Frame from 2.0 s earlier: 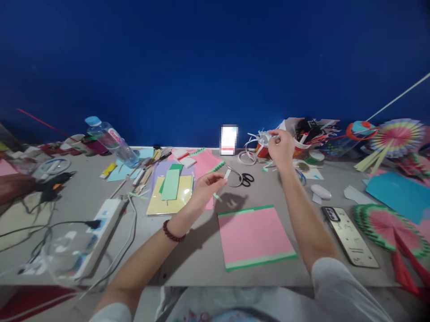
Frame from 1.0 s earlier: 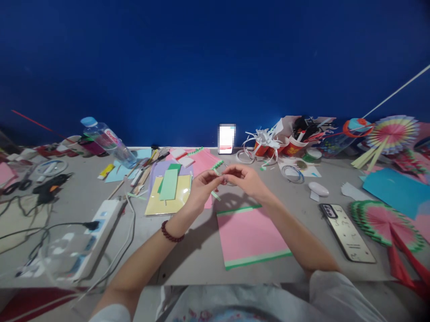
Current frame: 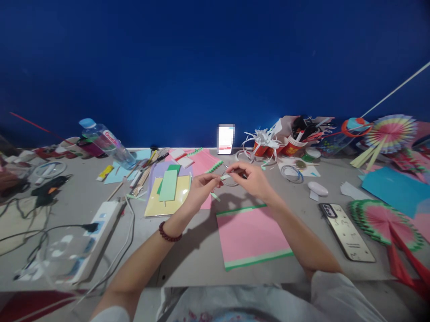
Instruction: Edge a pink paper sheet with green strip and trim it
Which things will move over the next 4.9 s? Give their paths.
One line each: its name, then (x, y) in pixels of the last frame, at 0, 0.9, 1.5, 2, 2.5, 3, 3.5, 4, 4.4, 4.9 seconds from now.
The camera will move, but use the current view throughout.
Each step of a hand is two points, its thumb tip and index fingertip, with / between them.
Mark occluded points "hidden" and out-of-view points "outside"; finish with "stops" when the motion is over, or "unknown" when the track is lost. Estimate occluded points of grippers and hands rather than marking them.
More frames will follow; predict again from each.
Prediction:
white tape backing strip: hidden hidden hidden hidden hidden hidden (227, 169) (254, 153) (276, 127) (263, 138)
right hand: (232, 174)/(227, 175) (234, 173)/(226, 175) (233, 175)/(225, 176) (233, 174)/(225, 175) (227, 177)/(221, 179) (228, 178)/(222, 181) (231, 172)/(229, 174) (253, 150)/(256, 152) (277, 129)/(274, 127) (265, 142)/(264, 145)

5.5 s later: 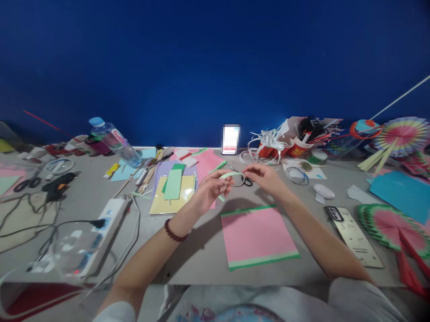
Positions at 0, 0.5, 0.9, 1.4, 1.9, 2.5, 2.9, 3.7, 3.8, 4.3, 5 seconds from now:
pink paper sheet with green edges: (257, 236) (257, 236) (257, 236) (257, 236) (257, 236) (257, 236) (260, 237) (251, 242) stops
light green paper strip: (228, 175) (237, 184) (241, 189) (238, 188) (240, 183) (247, 185) (264, 195) (270, 224) (270, 225) (263, 219) (262, 221)
left hand: (225, 181)/(230, 174) (233, 190)/(239, 187) (236, 198)/(246, 196) (243, 191)/(239, 187) (238, 186)/(237, 186) (242, 192)/(242, 190) (261, 236)/(260, 219) (250, 238)/(253, 226) (249, 239)/(253, 227) stops
right hand: (247, 172)/(244, 171) (247, 185)/(247, 183) (252, 187)/(253, 187) (246, 189)/(243, 187) (246, 186)/(243, 168) (250, 185)/(250, 183) (262, 193)/(264, 190) (257, 220)/(262, 219) (257, 221)/(261, 219) stops

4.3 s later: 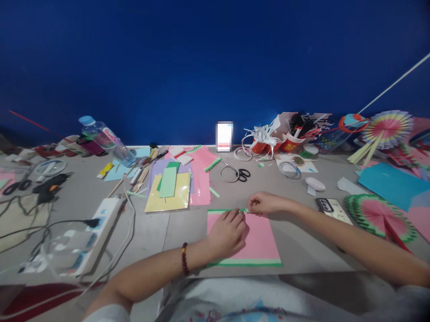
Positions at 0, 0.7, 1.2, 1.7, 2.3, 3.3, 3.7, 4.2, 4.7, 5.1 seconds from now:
right hand: (250, 214)/(252, 214) (249, 212)/(253, 215) (250, 213)/(253, 215) (252, 212)/(253, 215) (250, 212)/(254, 215) (251, 214)/(254, 215) (261, 215)/(256, 213) (263, 211)/(263, 210) stops

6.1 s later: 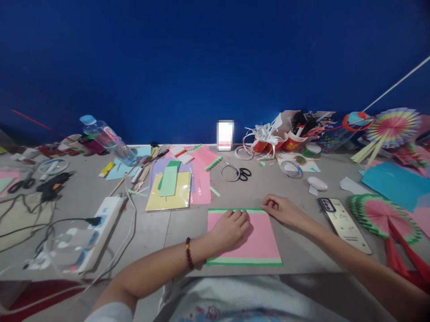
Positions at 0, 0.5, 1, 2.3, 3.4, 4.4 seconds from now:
pink paper sheet with green edges: (243, 236) (243, 237) (241, 226) (222, 193) (225, 196) (221, 194)
light green paper strip: (256, 211) (255, 211) (251, 195) hidden hidden hidden
left hand: (246, 233)/(249, 218) (247, 224)/(247, 212) (246, 199)/(241, 208) (223, 178)/(228, 176) (228, 181)/(232, 181) (220, 175)/(214, 182)
right hand: (263, 207)/(265, 208) (259, 211)/(261, 210) (249, 198)/(250, 198) (243, 174)/(236, 176) (239, 183)/(233, 185) (249, 174)/(248, 174)

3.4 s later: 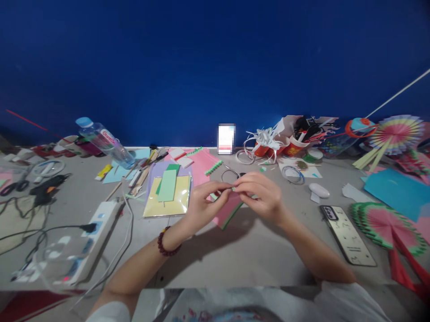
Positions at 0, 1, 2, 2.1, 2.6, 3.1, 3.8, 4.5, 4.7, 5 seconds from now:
pink paper sheet with green edges: (226, 207) (221, 204) (219, 204) (219, 202) (216, 204) stops
black-handled scissors: (232, 171) (246, 177) (235, 185) (235, 185) (236, 188) (235, 190) (233, 190) stops
left hand: (229, 190)/(234, 190) (221, 183)/(214, 190) (210, 173)/(204, 183) (211, 173)/(204, 183) (211, 175)/(205, 184) (213, 177)/(205, 187) stops
right hand: (241, 192)/(235, 195) (249, 179)/(248, 179) (246, 192)/(241, 191) (246, 193)/(241, 191) (240, 194)/(238, 195) (236, 195)/(236, 195) (236, 195)/(233, 197) stops

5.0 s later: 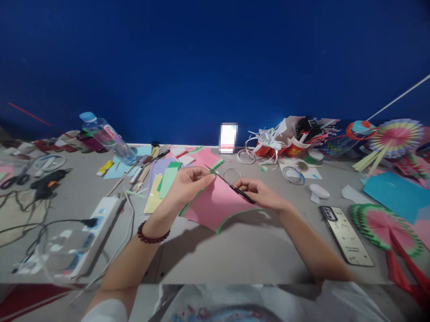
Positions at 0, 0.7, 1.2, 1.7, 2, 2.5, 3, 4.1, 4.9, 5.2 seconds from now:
pink paper sheet with green edges: (216, 201) (217, 201) (229, 203) (223, 215) (226, 221) (226, 223) (227, 201) (230, 187) (232, 197) (235, 194)
black-handled scissors: (234, 187) (236, 184) (250, 168) (251, 171) stops
thin roll of tape: (232, 175) (232, 175) (232, 175) (232, 175) (232, 175) (239, 165) (247, 157) stops
left hand: (215, 176)/(208, 185) (216, 176)/(209, 186) (214, 168)/(205, 174) (222, 183)/(220, 181) (224, 195)/(223, 184) (224, 207)/(228, 183) (226, 184)/(217, 187) (222, 176)/(211, 182) (215, 209)/(226, 204) (216, 203)/(220, 202)
right hand: (235, 192)/(234, 195) (237, 186)/(236, 191) (255, 175)/(255, 176) (252, 175)/(254, 174) (251, 177)/(246, 173) (245, 173)/(243, 175) (251, 172)/(251, 176) (252, 166)/(252, 167) (258, 212)/(252, 212) (262, 213)/(256, 212)

